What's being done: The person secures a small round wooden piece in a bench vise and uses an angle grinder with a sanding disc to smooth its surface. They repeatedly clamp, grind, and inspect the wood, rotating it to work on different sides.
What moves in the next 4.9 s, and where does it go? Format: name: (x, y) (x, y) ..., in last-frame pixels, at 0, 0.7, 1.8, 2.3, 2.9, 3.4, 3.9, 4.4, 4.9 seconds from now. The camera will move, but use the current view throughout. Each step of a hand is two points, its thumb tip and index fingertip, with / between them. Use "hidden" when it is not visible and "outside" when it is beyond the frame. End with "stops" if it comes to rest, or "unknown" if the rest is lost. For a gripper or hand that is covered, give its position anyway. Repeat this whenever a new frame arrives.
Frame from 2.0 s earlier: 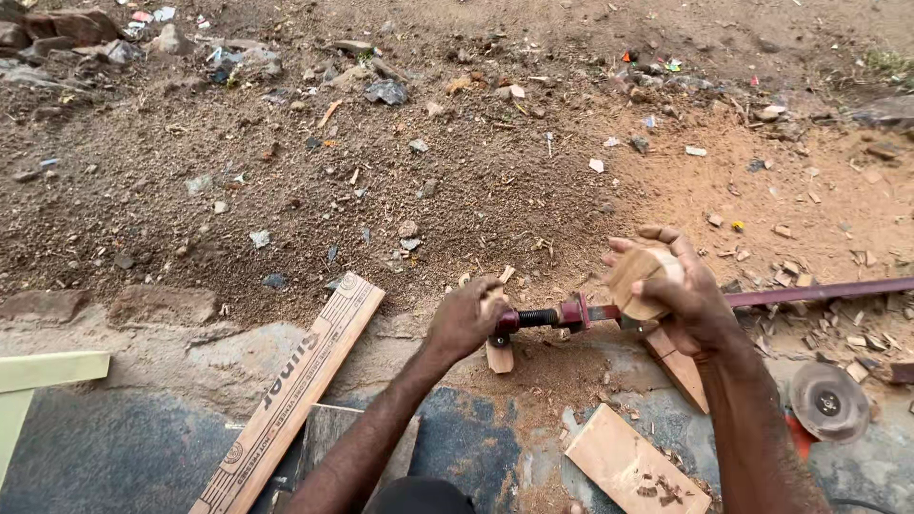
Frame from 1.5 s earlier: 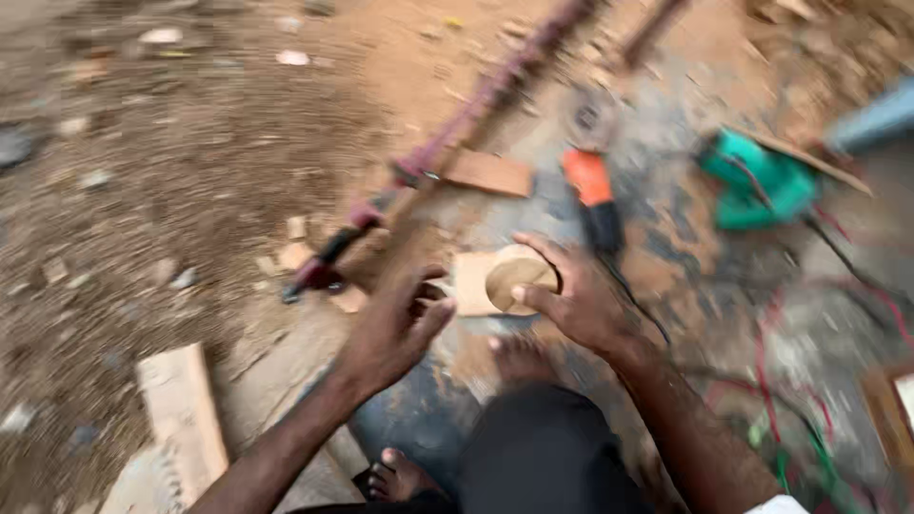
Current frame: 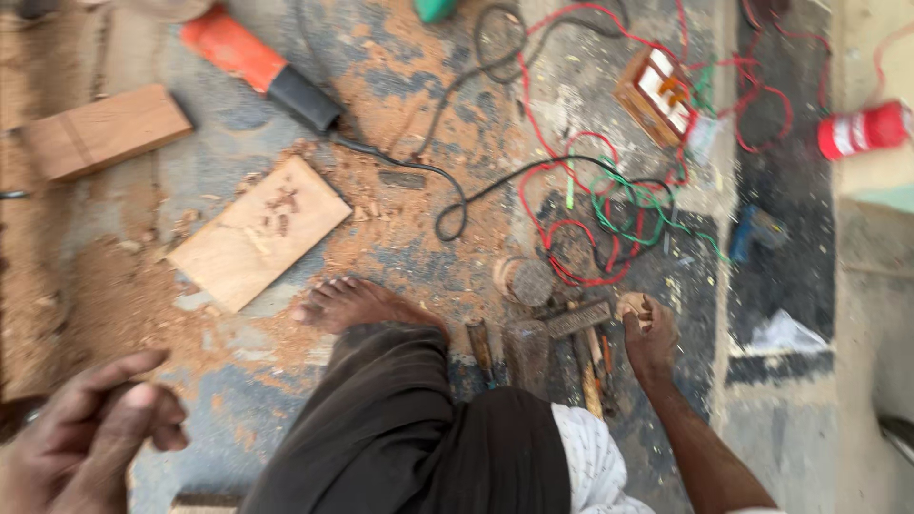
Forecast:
weathered round wooden disc: (527, 280) (214, 203) outside outside outside outside outside stops
left hand: (135, 401)/(142, 373) outside outside/(4, 459) outside outside outside outside outside outside
right hand: (616, 313)/(637, 296) (234, 247)/(152, 169) outside outside outside outside outside outside (4, 395)/outside

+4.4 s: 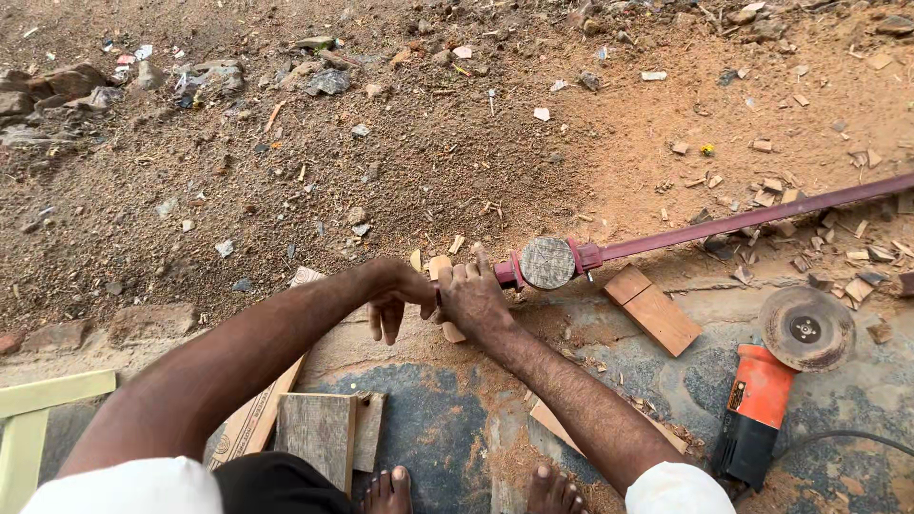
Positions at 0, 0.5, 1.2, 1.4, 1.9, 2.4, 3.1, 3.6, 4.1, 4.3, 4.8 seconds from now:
orange and black angle grinder: (764, 385) (764, 385) (764, 385) (764, 385) (764, 385) (766, 373) (722, 322) (653, 310) (609, 318) (588, 318) (623, 328)
long maroon bar clamp: (636, 247) (634, 243) (616, 244) (610, 242) (607, 231) (636, 252) (636, 252) (636, 252) (629, 242) (620, 244) (635, 243)
left hand: (436, 310)/(416, 310) (426, 297)/(402, 293) (416, 280)/(420, 283) (415, 274)/(422, 275) (427, 282)/(429, 285) (553, 361)/(551, 343) (689, 420)/(651, 377) (611, 369)/(612, 366) (440, 250)/(454, 270) (436, 252)/(452, 274) (435, 252)/(449, 267)
right hand: (438, 307)/(454, 281) (445, 305)/(457, 295) (449, 288)/(451, 274) (453, 290)/(456, 278) (454, 303)/(456, 282) (719, 368)/(807, 371) (687, 305)/(731, 278) (644, 312)/(657, 282) (604, 336)/(617, 310) (598, 340)/(617, 315) (614, 345)/(635, 324)

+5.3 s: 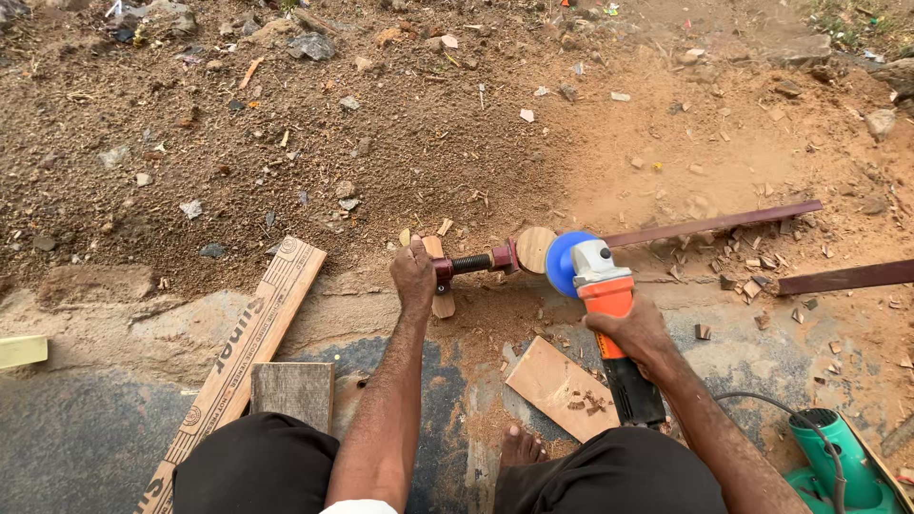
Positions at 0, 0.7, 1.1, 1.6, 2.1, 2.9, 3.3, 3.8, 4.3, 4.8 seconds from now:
orange and black angle grinder: (608, 304) (576, 303) (577, 292) (568, 298) (570, 303) (644, 320) (703, 343) (582, 317) (604, 312) (579, 294)
left hand: (415, 232)/(424, 247) (413, 237)/(423, 255) (412, 239)/(422, 253) (411, 241)/(422, 253) (411, 241)/(423, 259) (423, 243)/(424, 253) (629, 433)/(624, 391) (630, 419)/(610, 382) (656, 406)/(638, 373) (395, 254)/(405, 266)
right hand: (584, 323)/(599, 311) (563, 324)/(583, 293) (561, 316)/(577, 298) (553, 320)/(567, 299) (554, 327)/(573, 302) (619, 329)/(633, 312) (688, 335)/(694, 314) (564, 337)/(576, 309) (588, 326)/(600, 298) (562, 318)/(574, 295)

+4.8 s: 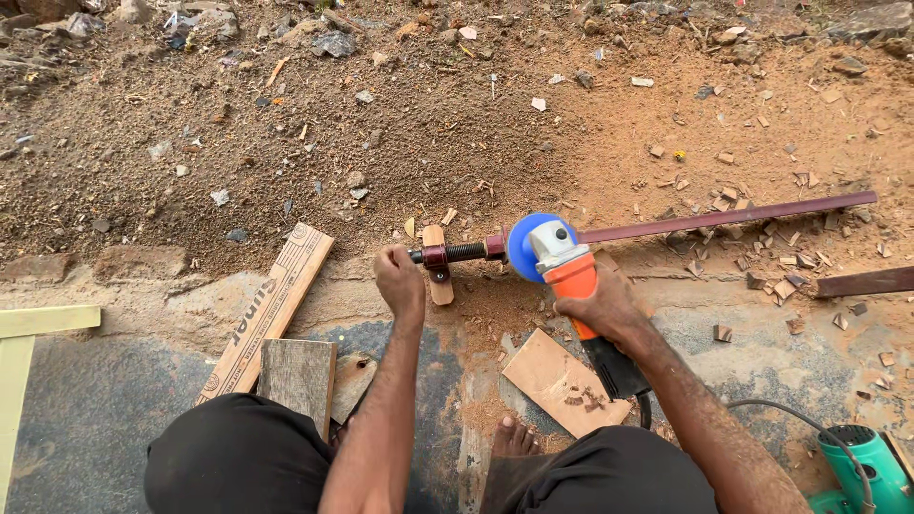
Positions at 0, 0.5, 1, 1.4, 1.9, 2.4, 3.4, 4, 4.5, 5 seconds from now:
weathered round wooden disc: (532, 239) (532, 239) (532, 239) (532, 239) (532, 239) (532, 239) (532, 239) (508, 225) (510, 220) (512, 215)
orange and black angle grinder: (576, 286) (571, 279) (566, 289) (699, 300) (711, 354) (698, 364) (694, 356) stops
long maroon bar clamp: (617, 233) (616, 233) (617, 236) (618, 230) (618, 230) (618, 230) (611, 233) (559, 222) (587, 217) (619, 212)
left hand: (402, 242)/(412, 255) (417, 227)/(421, 240) (415, 229)/(422, 244) (584, 372)/(587, 332) (645, 428)/(648, 392) (645, 410)/(626, 384) (407, 253)/(429, 283) (449, 228)/(443, 250) (399, 227)/(395, 228) (410, 240)/(419, 255)
right hand: (564, 311)/(581, 289) (559, 302)/(577, 284) (553, 312)/(573, 284) (674, 295)/(685, 282) (717, 353)/(697, 328) (665, 360)/(682, 357) (541, 317)/(574, 254) (504, 245)/(498, 212) unknown

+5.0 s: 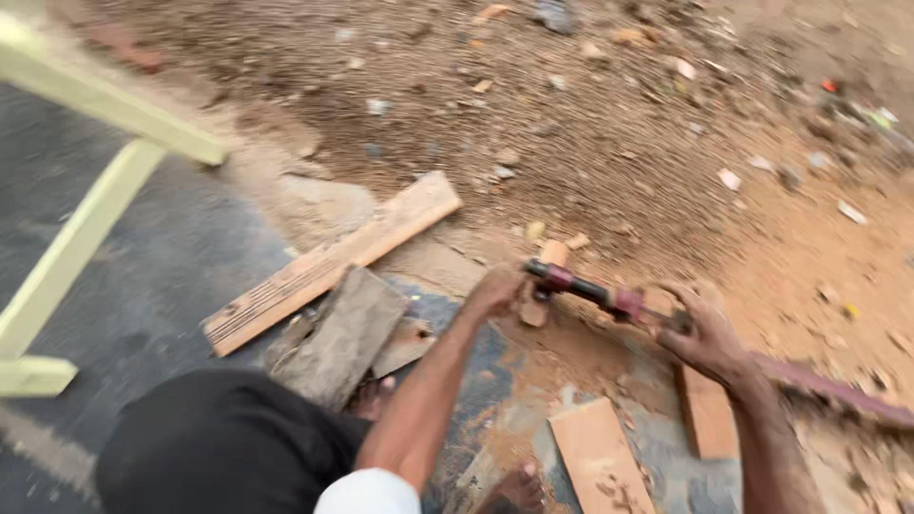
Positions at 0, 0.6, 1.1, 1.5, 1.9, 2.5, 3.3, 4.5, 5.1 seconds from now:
weathered round wooden disc: (668, 311) (646, 357) (659, 315) (657, 315) (653, 320) (661, 325) stops
long maroon bar clamp: (785, 374) (760, 373) (764, 372) (763, 373) (751, 368) (752, 369) (753, 373) (759, 375) (751, 372)
left hand: (533, 267)/(534, 286) (546, 242)/(545, 253) (552, 230)/(544, 252) (529, 248)/(539, 257) (527, 251)/(530, 277) (511, 302)/(513, 310) (512, 274)/(510, 278) (533, 252)/(540, 267) (540, 277)/(514, 248)
right hand: (655, 338)/(661, 296) (617, 381)/(652, 326) (646, 344)/(659, 277) (641, 336)/(656, 279) (632, 343)/(648, 283) (636, 347)/(668, 279) (641, 357)/(669, 296) (637, 369)/(674, 300) (633, 367)/(683, 306)

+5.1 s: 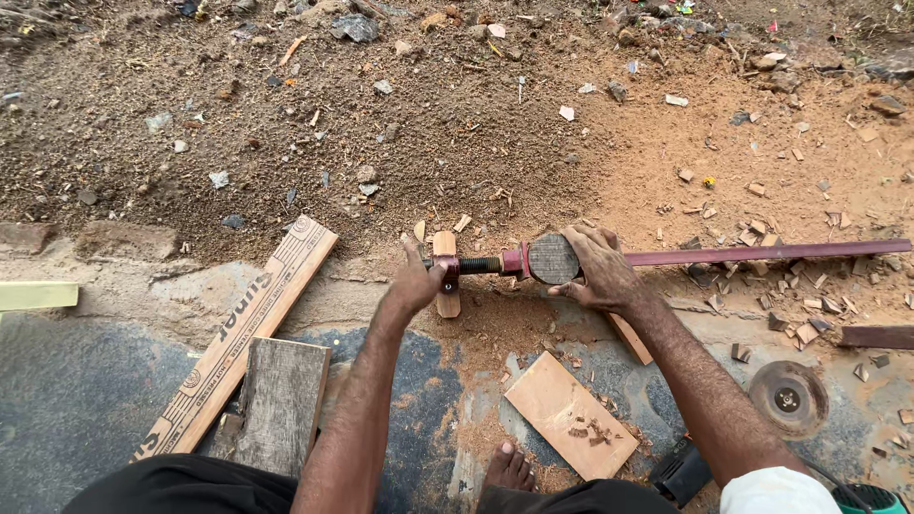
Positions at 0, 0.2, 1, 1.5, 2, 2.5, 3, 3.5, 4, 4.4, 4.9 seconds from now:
orange and black angle grinder: (728, 433) (728, 433) (728, 433) (728, 433) (728, 433) (728, 433) (731, 429) (782, 424) (714, 343) (599, 325) (592, 311)
left hand: (437, 259)/(405, 243) (439, 265)/(405, 234) (404, 202)/(416, 239) (449, 172)/(443, 205) (454, 236)/(447, 259) (433, 294)/(433, 318) (539, 315)/(538, 319) (683, 509)/(667, 460) (630, 416)/(613, 380) (640, 417)/(596, 352) (640, 402)/(607, 338)
right hand: (549, 301)/(567, 228) (551, 292)/(566, 222) (450, 285)/(473, 264) (442, 286)/(455, 277) (437, 285)/(449, 277) (436, 286)/(444, 280) (662, 412)/(744, 440) (744, 430)/(748, 392) (677, 335)/(718, 318) (585, 339)/(599, 310) (578, 328)/(591, 299)

